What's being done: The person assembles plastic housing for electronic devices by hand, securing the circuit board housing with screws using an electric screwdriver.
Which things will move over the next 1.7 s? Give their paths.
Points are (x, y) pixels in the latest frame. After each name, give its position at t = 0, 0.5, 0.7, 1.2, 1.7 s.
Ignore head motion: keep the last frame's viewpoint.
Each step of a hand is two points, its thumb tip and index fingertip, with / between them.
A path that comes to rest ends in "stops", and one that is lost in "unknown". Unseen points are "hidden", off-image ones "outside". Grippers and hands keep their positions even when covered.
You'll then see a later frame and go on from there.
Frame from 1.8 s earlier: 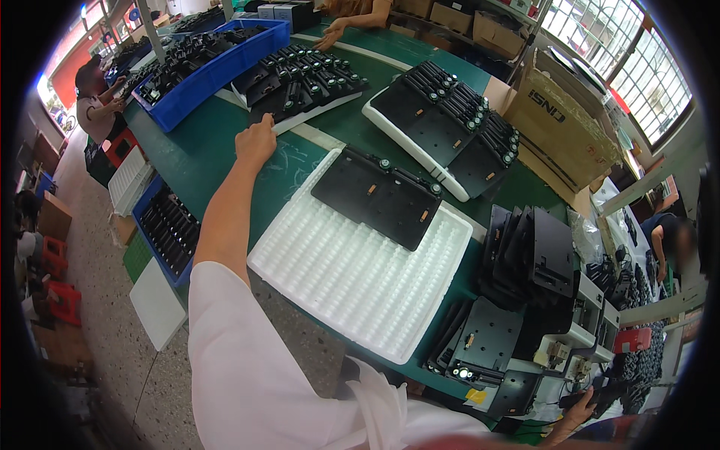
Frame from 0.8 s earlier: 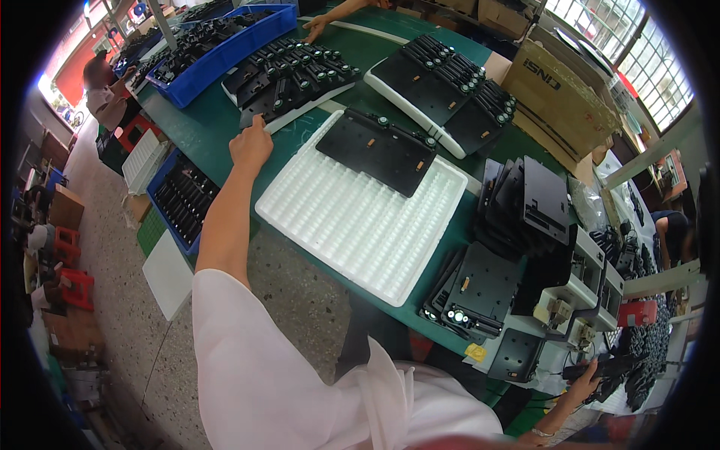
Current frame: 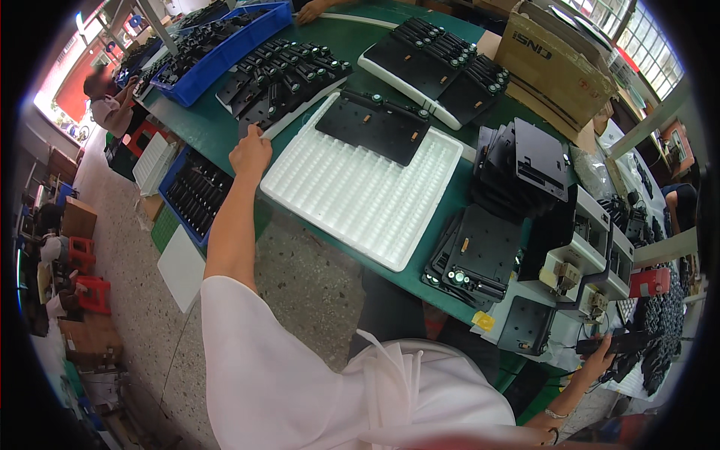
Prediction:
white foam tray loaded with black hinged plates: (281, 85) (279, 92) (280, 94) (275, 97) (275, 100)
left hand: (263, 140)/(257, 132) (263, 152)/(254, 144) (264, 155)/(256, 148) (266, 160)/(258, 154) (266, 164)/(260, 158)

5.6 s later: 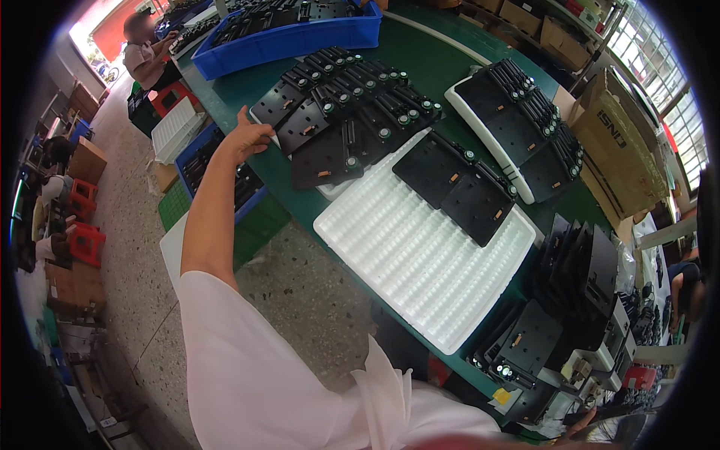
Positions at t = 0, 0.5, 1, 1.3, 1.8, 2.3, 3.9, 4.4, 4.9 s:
white foam tray loaded with black hinged plates: (343, 118) (343, 117) (321, 125) (313, 131) (312, 126) (312, 121) stops
left hand: (275, 132)/(248, 109) (278, 126)/(245, 97) (253, 134)/(227, 109) (244, 142)/(218, 124) (227, 171)/(235, 179) (230, 165)/(242, 170) stops

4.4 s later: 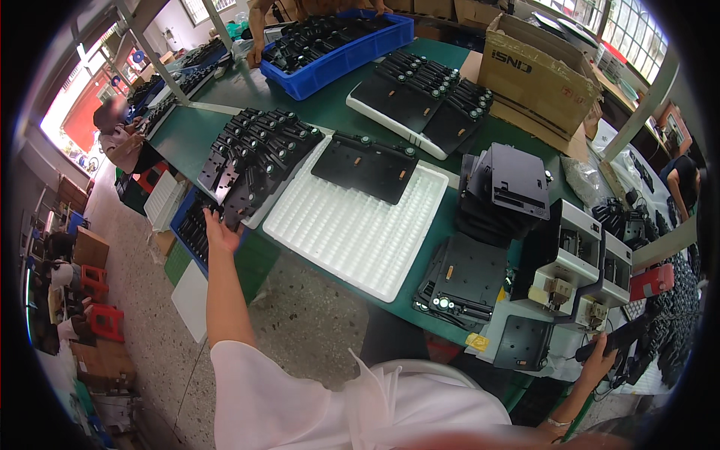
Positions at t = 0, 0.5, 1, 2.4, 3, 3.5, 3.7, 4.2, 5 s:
black electric screwdriver: (613, 340) (611, 340) (615, 340) (610, 351) (609, 360) (613, 356) (617, 373) (622, 375) (628, 353)
right hand: (605, 333)/(600, 338) (605, 334)/(600, 338) (606, 332)/(603, 336) (590, 351)/(597, 338) (591, 356)/(600, 347) (588, 353)/(598, 343) (598, 364)/(607, 355) (608, 376)/(620, 354) (619, 347)/(613, 345)

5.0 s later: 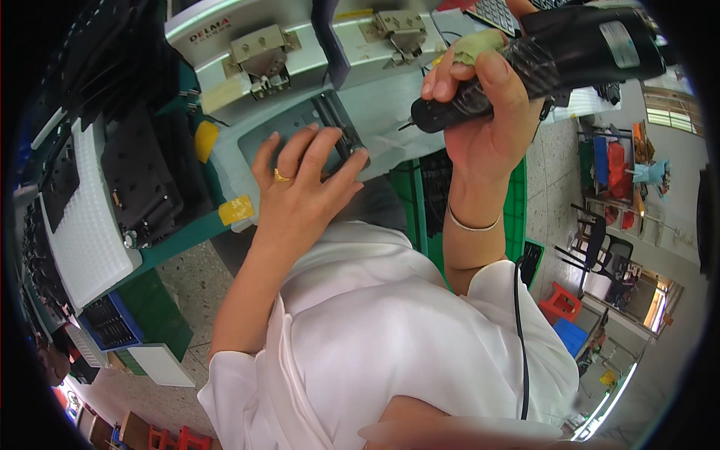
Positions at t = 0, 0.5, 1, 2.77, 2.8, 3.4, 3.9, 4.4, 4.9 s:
black electric screwdriver: (534, 65) outside outside (479, 86) (480, 87) (471, 110) (479, 100) outside outside
left hand: (348, 188)/(364, 161) (358, 166)/(362, 158) (358, 167)/(361, 160) (353, 178)/(360, 161) stops
right hand: (494, 57)/(477, 60) (305, 6)/(321, 10) outside (379, 97)/(428, 28) (380, 98)/(430, 30) (364, 125)/(413, 70) (398, 112)/(445, 21) outside outside

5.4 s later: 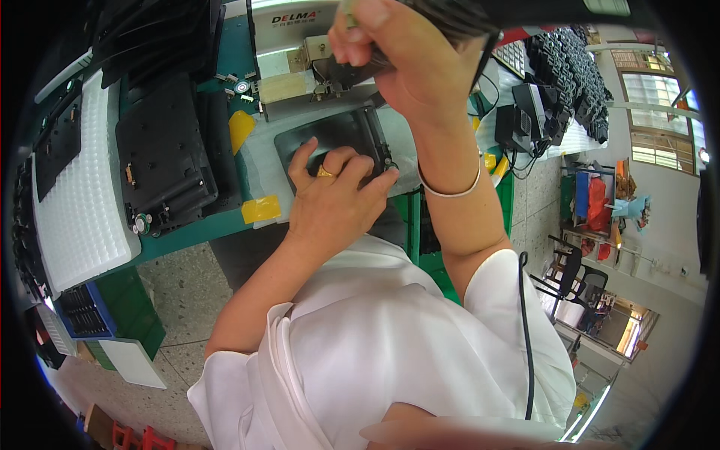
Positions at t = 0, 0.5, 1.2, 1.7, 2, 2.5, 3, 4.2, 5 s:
black electric screwdriver: (472, 17) (554, 152) (522, 167) (513, 185) (514, 186) (525, 159) (514, 147) (587, 121) (579, 110)
left hand: (374, 193)/(393, 175) (358, 183)/(385, 174) (348, 180)/(384, 171) (350, 180)/(386, 173) (344, 182)/(375, 159) (344, 190)/(357, 164) (347, 191)/(355, 159) (348, 191)/(351, 177) unknown
right hand: outside (516, 149)/(537, 75) (465, 168)/(501, 102) (449, 185)/(490, 136) (447, 186)/(482, 137) (473, 146)/(480, 129) (438, 129)/(447, 104) (571, 77)/(595, 57) (553, 73)/(585, 50)

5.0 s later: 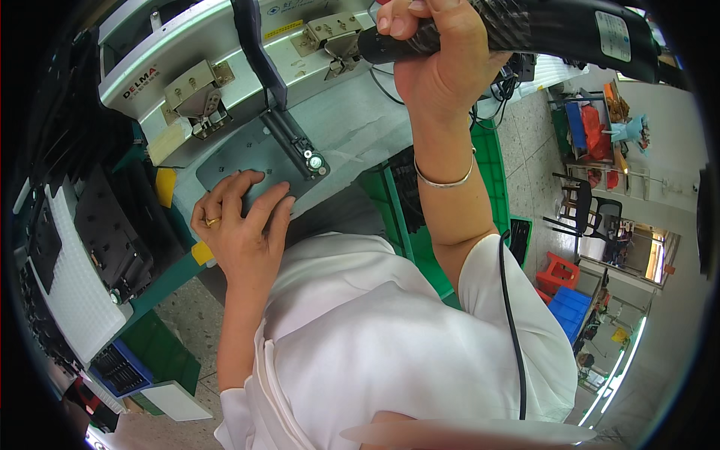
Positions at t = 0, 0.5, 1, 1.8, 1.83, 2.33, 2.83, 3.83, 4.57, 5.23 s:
black electric screwdriver: (512, 25) (509, 26) (468, 17) (384, 116) (381, 116) (379, 184) (528, 83) (413, 157) (349, 173) (332, 148)
right hand: outside outside outside (289, 165)/(291, 90) (286, 166)/(288, 94) (281, 220)/(300, 164) (502, 58)/(542, 4) (447, 146)/(418, 43) (284, 202)/(276, 74) (249, 200)/(264, 93)

